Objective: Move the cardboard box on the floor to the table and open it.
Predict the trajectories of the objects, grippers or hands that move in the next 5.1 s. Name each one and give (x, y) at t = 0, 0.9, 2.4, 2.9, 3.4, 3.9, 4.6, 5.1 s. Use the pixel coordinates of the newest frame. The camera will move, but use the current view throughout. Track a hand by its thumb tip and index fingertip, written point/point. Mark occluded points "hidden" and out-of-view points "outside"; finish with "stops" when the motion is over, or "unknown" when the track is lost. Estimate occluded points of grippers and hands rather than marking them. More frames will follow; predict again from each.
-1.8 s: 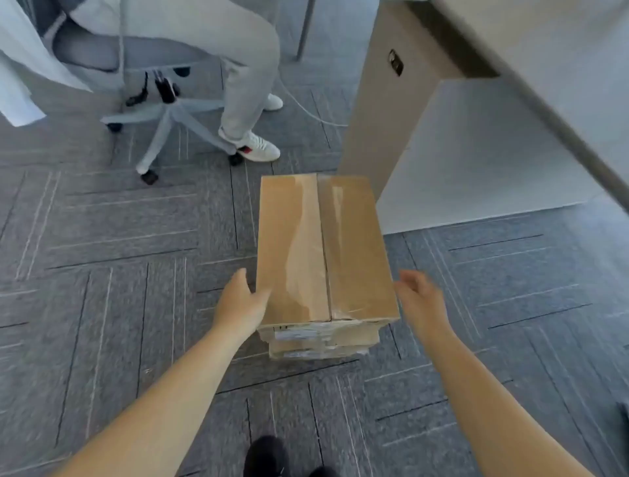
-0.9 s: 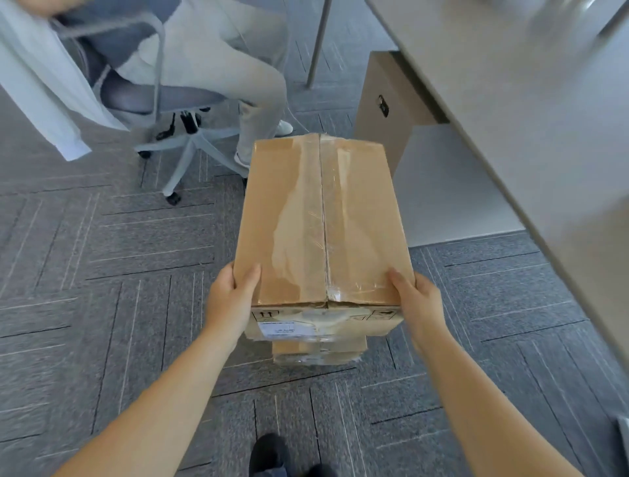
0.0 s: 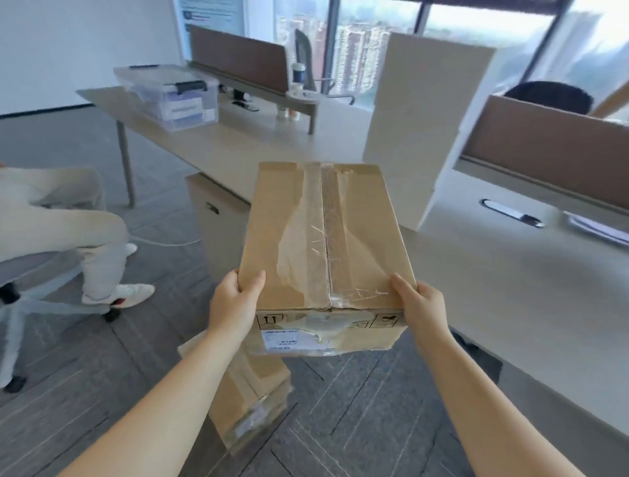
brown PICO cardboard box: (327, 251) (552, 306) (590, 273) (599, 267) outside (615, 277) (599, 273) (589, 281)
left hand: (259, 265)/(260, 273) (486, 286)/(481, 288) (577, 305)/(584, 278) (611, 266)/(609, 235) outside (586, 280)/(579, 259) (564, 283)/(561, 280) (585, 253)/(575, 248)
right hand: (391, 274)/(390, 291) (627, 348)/(625, 365) outside outside outside outside outside outside

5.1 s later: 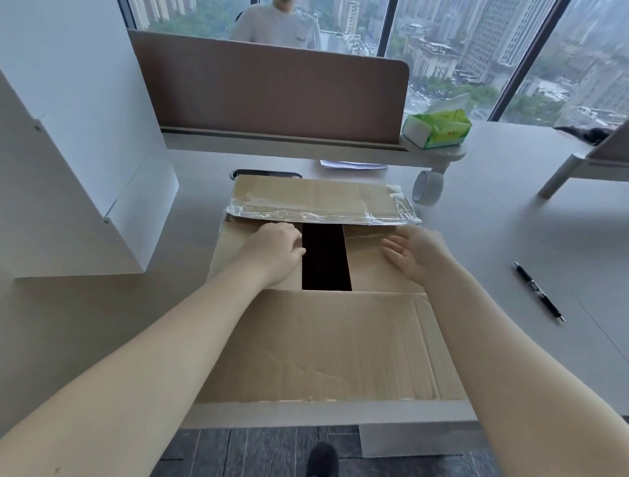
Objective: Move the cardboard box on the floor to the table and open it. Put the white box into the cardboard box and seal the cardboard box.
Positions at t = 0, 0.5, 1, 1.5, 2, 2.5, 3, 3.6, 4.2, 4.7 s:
brown PICO cardboard box: (322, 270) (320, 272) (314, 286) (321, 293) (322, 281) (330, 272) (327, 257) (325, 270) (331, 266) (335, 231)
left hand: (302, 244)/(297, 235) (292, 197)/(294, 164) (302, 185)/(292, 169) (307, 180)/(300, 181) (318, 235)/(316, 219) (289, 194)/(294, 193) (239, 194)/(240, 165) (231, 226)/(224, 206) (263, 222)/(248, 207) (133, 189)/(113, 185)
right hand: (393, 230)/(387, 231) (388, 196)/(386, 172) (359, 189)/(356, 167) (370, 187)/(365, 189) (344, 234)/(338, 214) (384, 201)/(370, 202) (411, 224)/(417, 199) (424, 235)/(430, 222) (395, 222)/(398, 212) (267, 161)/(269, 154)

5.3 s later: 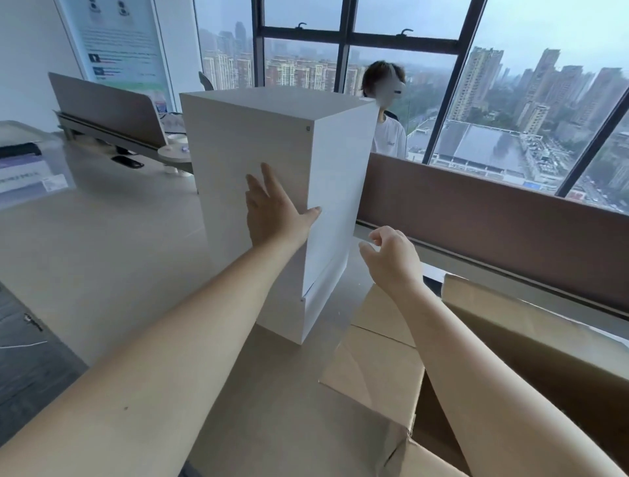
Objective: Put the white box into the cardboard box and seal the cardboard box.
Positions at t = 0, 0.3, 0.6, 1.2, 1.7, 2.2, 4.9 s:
white box with small label: (285, 152) (277, 147) (286, 143) (282, 138) (278, 141) (263, 152) outside
left hand: (316, 204)/(257, 161) (292, 198)/(248, 159) (223, 189)/(200, 170) (174, 169)/(195, 169) (185, 184)/(200, 170) (170, 197)/(178, 181) (477, 351)/(476, 368)
right hand: (366, 239)/(372, 230) (358, 230)/(362, 229) (352, 209)/(346, 210) (365, 172)/(355, 174) (362, 187)/(353, 177) (369, 203)/(358, 196) outside

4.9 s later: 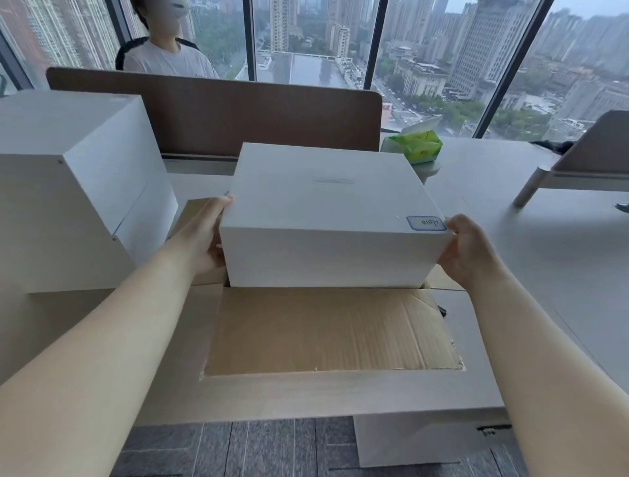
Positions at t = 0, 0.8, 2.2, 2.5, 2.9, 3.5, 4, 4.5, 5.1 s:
brown PICO cardboard box: (329, 310) (329, 310) (326, 286) (331, 267) (333, 271) (322, 269) (328, 276) (343, 290) (323, 266)
white box with small label: (332, 211) (327, 238) (340, 250) stops
left hand: (238, 199)/(250, 215) (235, 249)/(237, 250) (244, 229)/(259, 238) (309, 276)/(291, 252) (313, 280)/(294, 253) (326, 292)/(300, 261) (340, 373)/(323, 288) (342, 309)/(316, 292) (306, 272)/(302, 241)
right hand: (438, 225)/(419, 221) (415, 261)/(401, 265) (345, 265)/(344, 252) (378, 274)/(375, 264) (418, 286)/(424, 307) (416, 280)/(415, 271) (422, 327)/(425, 325) (478, 284)/(458, 284) (386, 265)/(380, 252)

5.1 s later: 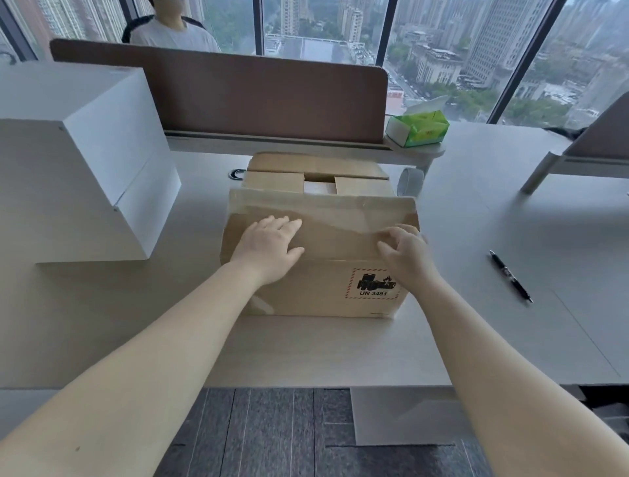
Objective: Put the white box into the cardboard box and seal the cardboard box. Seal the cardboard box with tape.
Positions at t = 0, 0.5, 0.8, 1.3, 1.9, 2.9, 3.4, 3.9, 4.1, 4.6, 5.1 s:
brown PICO cardboard box: (319, 241) (322, 241) (326, 230) (320, 234) (325, 238) (323, 277) stops
roll of clear tape: (410, 183) (410, 183) (410, 183) (410, 183) (410, 183) (410, 183) (410, 183) (419, 187) (429, 181) stops
left hand: (301, 243)/(298, 214) (303, 202)/(294, 212) (309, 163)/(304, 159) (317, 157)/(308, 127) (312, 132)/(314, 127) (386, 158)/(384, 160) (410, 156)/(406, 158) (415, 156)/(413, 161) (421, 151)/(419, 156) (418, 156)/(421, 155) (425, 148)/(430, 154)
right hand: (381, 239)/(376, 227) (379, 203)/(379, 214) (377, 164)/(374, 171) (377, 149)/(377, 155) (396, 127)/(398, 134) (444, 175)/(440, 175) (430, 178)/(426, 181) (419, 179)/(428, 182) (430, 168)/(428, 175) (434, 161)/(425, 186) (435, 169)/(433, 175)

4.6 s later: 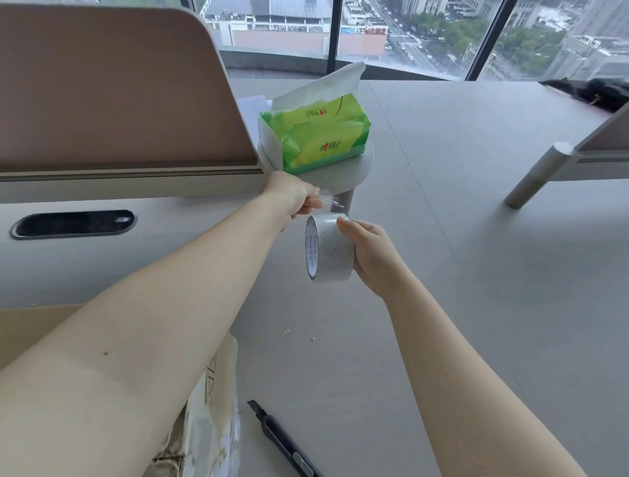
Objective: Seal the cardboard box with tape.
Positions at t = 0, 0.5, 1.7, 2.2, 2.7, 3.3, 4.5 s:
roll of clear tape: (329, 248) (332, 246) outside outside outside outside outside
left hand: (315, 190)/(315, 195) (324, 177)/(329, 192) outside outside outside outside outside
right hand: (330, 217)/(333, 241) (343, 219)/(336, 235) outside outside outside outside outside

